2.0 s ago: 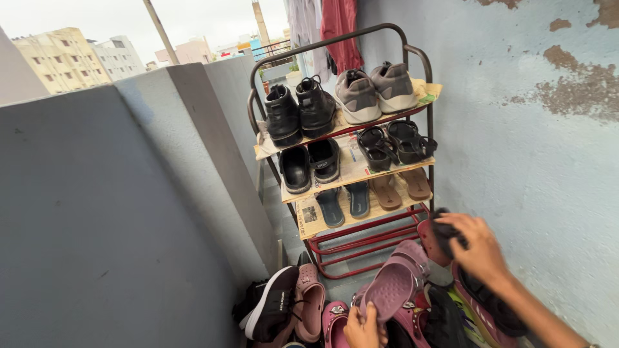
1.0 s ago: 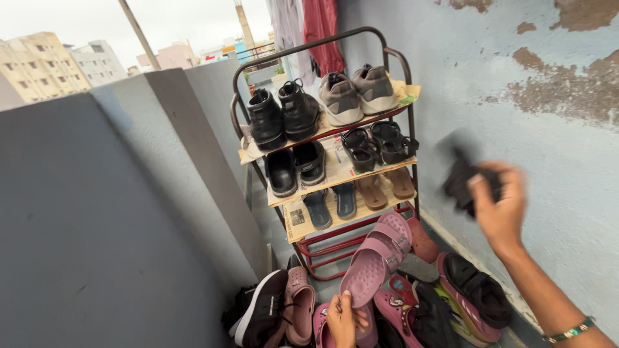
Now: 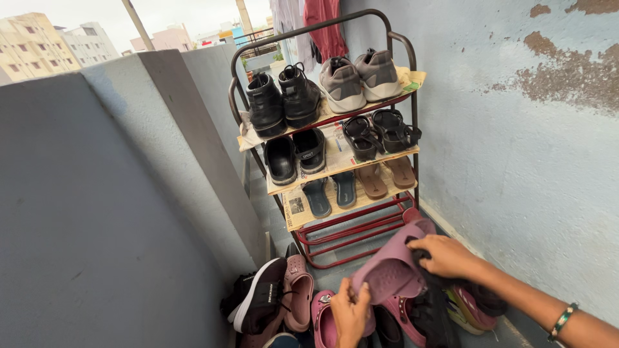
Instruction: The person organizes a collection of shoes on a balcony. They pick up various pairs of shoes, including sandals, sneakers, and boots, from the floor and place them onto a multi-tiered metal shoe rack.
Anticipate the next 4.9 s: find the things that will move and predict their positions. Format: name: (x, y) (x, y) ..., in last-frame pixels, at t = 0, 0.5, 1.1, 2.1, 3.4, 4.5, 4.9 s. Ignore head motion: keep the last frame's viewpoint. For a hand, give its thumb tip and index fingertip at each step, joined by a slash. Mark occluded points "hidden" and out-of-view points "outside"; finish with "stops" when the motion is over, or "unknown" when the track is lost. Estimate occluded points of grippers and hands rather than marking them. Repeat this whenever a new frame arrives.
purple two-strap sandal: (393, 265) (399, 277) (380, 259) (345, 259) (314, 250) (310, 254) (308, 254)
black cloth: (427, 276) (446, 291) (443, 210) (428, 292) hidden (459, 289) (459, 289)
dark blue slipper: (317, 198) (317, 198) (317, 198) (317, 198) (317, 198) (314, 198) (328, 191)
left hand: (365, 284)/(363, 285) (370, 288)/(364, 282) (348, 284)/(360, 295) (329, 287)/(342, 298) (309, 290)/(312, 290) (306, 292)/(312, 292) (305, 292)/(306, 287)
right hand: (422, 264)/(410, 249) (429, 271)/(416, 264) (454, 205)/(450, 192) (422, 273)/(414, 267) (346, 192)/(348, 187) (308, 211)/(326, 190) (318, 202)/(324, 181)

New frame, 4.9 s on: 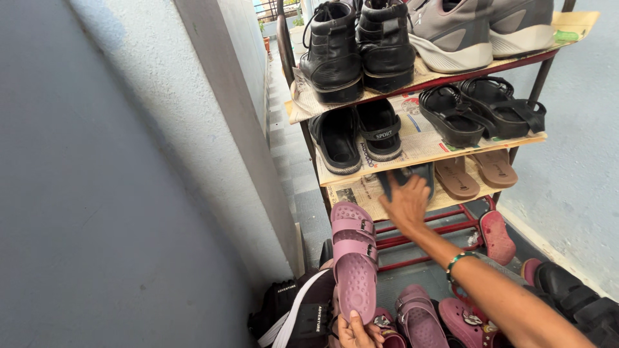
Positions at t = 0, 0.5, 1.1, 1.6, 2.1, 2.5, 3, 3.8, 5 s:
purple two-strap sandal: (354, 261) (359, 261) (368, 270) (412, 275) (474, 342) outside outside (521, 283) (417, 198)
purple two-strap sandal: (420, 319) (420, 319) (420, 319) (471, 317) (507, 336) (451, 333) (406, 345) (383, 244) (361, 205)
dark blue slipper: (393, 184) (409, 183) (446, 187) stops
left hand: (352, 312)/(350, 303) (353, 310)/(358, 306) (353, 316)/(359, 315) (382, 313)/(382, 313) (449, 338)/outside outside outside (380, 280)/(388, 292) (354, 209)/(333, 219)
right hand: (379, 198)/(390, 170) (395, 199)/(411, 171) (431, 347)/(440, 332) outside/(509, 334) outside/(547, 347) outside outside (482, 292)/(468, 300) (402, 204)/(410, 213)

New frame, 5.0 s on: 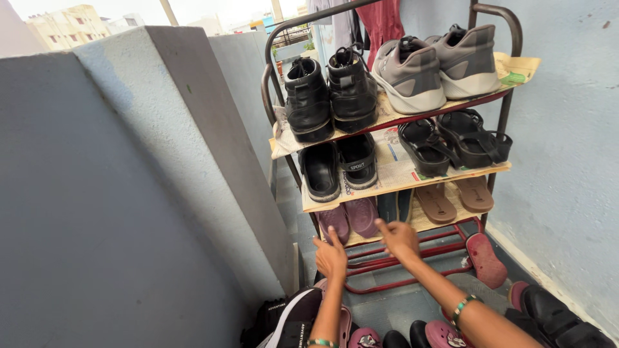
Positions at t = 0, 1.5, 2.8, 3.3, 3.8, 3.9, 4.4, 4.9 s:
purple two-strap sandal: (363, 217) (376, 215) stops
small bright pink clog: (343, 326) (343, 326) (343, 326) (343, 326) (343, 326) (343, 326) outside outside
left hand: (333, 228)/(318, 237) (381, 248)/(367, 231) outside outside (367, 338)/(357, 333) (344, 336)/(336, 332) (279, 347)/(275, 345) (298, 337)/(267, 328)
right hand: (378, 223)/(388, 232) (421, 222)/(436, 208) outside (495, 339)/(487, 335) outside outside outside outside

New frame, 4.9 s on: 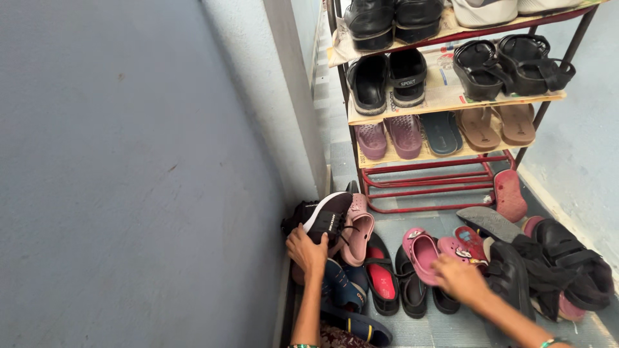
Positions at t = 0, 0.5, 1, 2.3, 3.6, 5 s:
black cloth: (546, 273) (546, 273) (546, 273) (535, 255) (542, 254) (548, 252)
black strap shoe with red insole: (381, 276) (393, 278) (472, 237) (531, 273) (574, 315) (548, 310)
left hand: (325, 235)/(300, 225) (363, 251)/(375, 264) (400, 219)/(422, 219) (434, 244)/(453, 237) (451, 256)/(480, 245) (478, 272)/(471, 242)
right hand: (433, 279)/(430, 267) (391, 308)/(387, 293) (438, 305)/(433, 291) (533, 229)/(517, 225) (503, 240)/(513, 225) (505, 246)/(534, 226)

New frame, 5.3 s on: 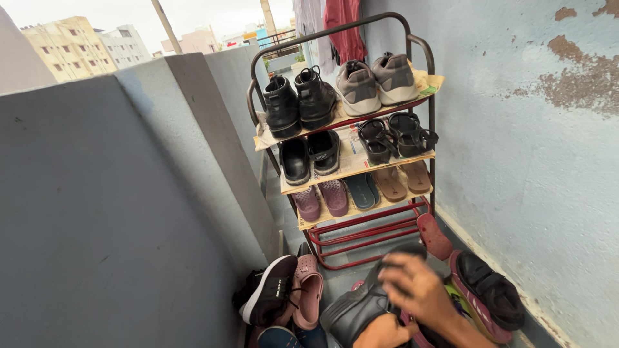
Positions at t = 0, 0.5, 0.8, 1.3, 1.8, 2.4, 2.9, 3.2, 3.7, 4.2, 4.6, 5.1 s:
black cloth: (404, 269) (401, 270) (400, 269) (398, 254) (373, 285) (416, 242) (391, 322) (399, 256) (394, 290) (393, 317) (414, 265) (420, 318)
black strap shoe with red insole: (368, 300) (366, 303) (366, 298) (360, 291) (362, 292) (366, 285) (363, 273) (380, 285) (378, 278) (380, 279) (374, 290) (378, 333)
left hand: (419, 323)/(399, 287) (417, 325)/(403, 304) (412, 323)/(400, 308) (399, 309)/(399, 296) (395, 297)/(387, 293) (409, 309)/(398, 275) (315, 262)/(353, 251) (323, 264)/(370, 256) (322, 263)/(370, 257) (323, 266)/(370, 257) (400, 285)/(399, 271) (390, 312)/(401, 317)
right hand: (393, 280)/(392, 267) (385, 290)/(385, 279) (389, 281)/(390, 273) (381, 267)/(384, 259) (361, 290)/(360, 280) (401, 237)/(406, 231) (379, 315)/(383, 304) (387, 253)/(392, 245) (381, 283)/(385, 276) (381, 317)/(386, 309) (406, 247)/(412, 241) (407, 304)/(412, 294)

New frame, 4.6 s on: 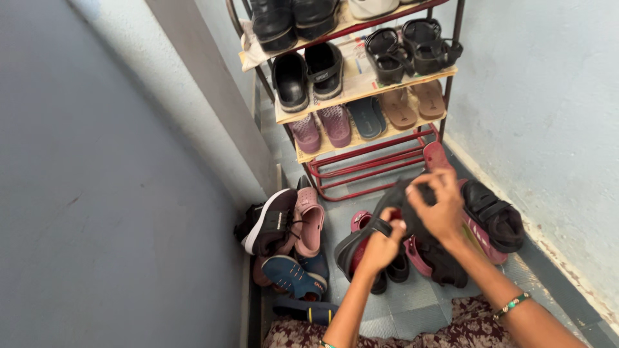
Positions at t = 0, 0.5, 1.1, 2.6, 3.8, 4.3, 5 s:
black cloth: (420, 208) (418, 257) (436, 229) (409, 231) (413, 251) (409, 246) (456, 218)
black strap shoe with red insole: (372, 232) (374, 271) (377, 231) (392, 219) (388, 244) (379, 244) (394, 238)
left hand: (401, 227)/(400, 212) (387, 251)/(398, 254) (374, 231)/(390, 237) (359, 218)/(389, 224) (374, 218)/(369, 242) (351, 226)/(349, 243) (353, 229)/(349, 244)
right hand: (412, 189)/(419, 182) (405, 244)/(411, 234) (432, 208)/(437, 202) (398, 229)/(402, 218) (409, 228)/(414, 219) (407, 224)/(412, 217) (437, 209)/(443, 204)

